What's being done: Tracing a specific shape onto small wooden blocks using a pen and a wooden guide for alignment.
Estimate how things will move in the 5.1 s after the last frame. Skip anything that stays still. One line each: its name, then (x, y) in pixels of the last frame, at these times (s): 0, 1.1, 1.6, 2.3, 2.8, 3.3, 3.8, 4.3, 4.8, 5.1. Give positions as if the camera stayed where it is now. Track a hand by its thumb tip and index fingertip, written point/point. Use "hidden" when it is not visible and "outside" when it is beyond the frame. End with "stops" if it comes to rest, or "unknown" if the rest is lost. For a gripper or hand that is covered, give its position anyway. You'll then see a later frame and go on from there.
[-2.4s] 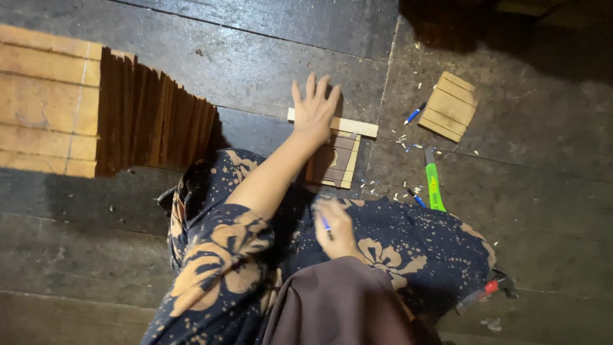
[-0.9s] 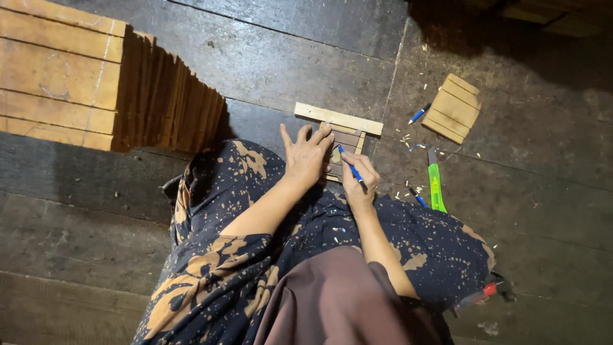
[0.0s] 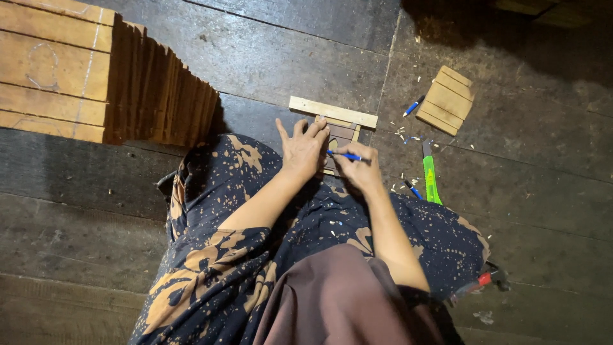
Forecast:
blue pen: (349, 156) (337, 145) (338, 147) (336, 152) (336, 154) (337, 136) (338, 118) (346, 128) (339, 129) (374, 159)
left hand: (323, 163)/(326, 131) (321, 156)/(325, 133) (320, 151)/(327, 133) (314, 152)/(327, 131) (315, 147)/(328, 132) (316, 159)/(324, 136) (321, 162)/(327, 131) stops
right hand: (336, 157)/(334, 152) (328, 157)/(327, 153) (326, 154)/(325, 155) (324, 161)/(322, 164) (324, 164)/(323, 166) (328, 151)/(327, 147) (334, 135)/(331, 140) (334, 141)/(331, 141) (334, 144)/(335, 142) (358, 153)/(358, 147)

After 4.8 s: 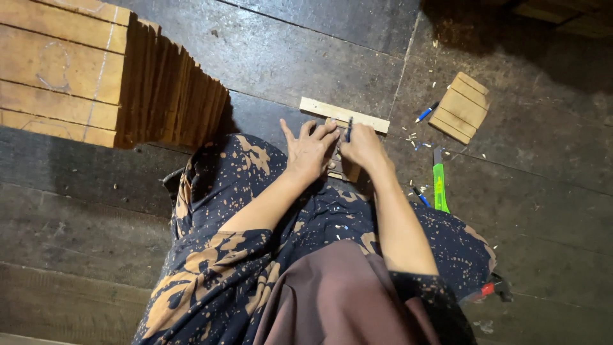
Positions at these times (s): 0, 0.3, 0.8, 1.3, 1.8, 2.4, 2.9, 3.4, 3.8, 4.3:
blue pen: (349, 132) (384, 166) (360, 168) (358, 171) (356, 189) (337, 205) (334, 212) (336, 208) (337, 210) (339, 216)
right hand: (342, 147)/(344, 145) (368, 159)/(368, 153) (348, 154)/(348, 153) (343, 164)/(342, 160) (347, 180)/(343, 177) (329, 192)/(324, 187) (328, 200)/(321, 195) (332, 194)/(326, 189) (338, 193)/(335, 189) (339, 202)/(335, 196)

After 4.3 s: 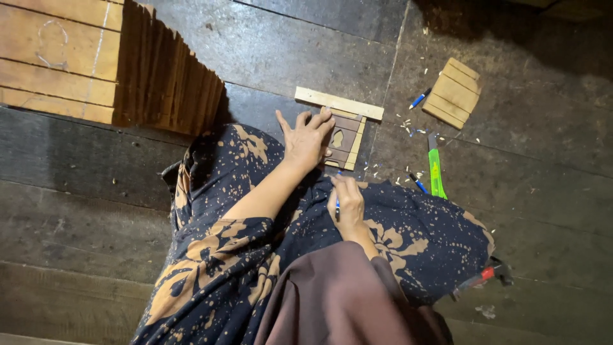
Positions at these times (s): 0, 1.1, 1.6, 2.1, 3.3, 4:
blue pen: (337, 201) (352, 122) (354, 112) (366, 111) (344, 158) (381, 163)
dark brown cut-out template: (338, 139) (335, 142) (337, 138) (337, 138) (354, 142) (399, 151)
grooved light wooden block: (341, 141) (341, 141) (341, 141) (341, 141) (335, 135) (328, 142)
left hand: (327, 152)/(332, 123) (324, 151)/(329, 125) (327, 153)/(330, 124) (325, 150)/(330, 123) (321, 140)/(324, 121) (343, 175)/(337, 125)
right hand: (337, 187)/(332, 181) (336, 117)/(339, 112) (340, 112)/(340, 105) (351, 113)/(351, 105) (341, 165)/(352, 156) (378, 169)/(391, 164)

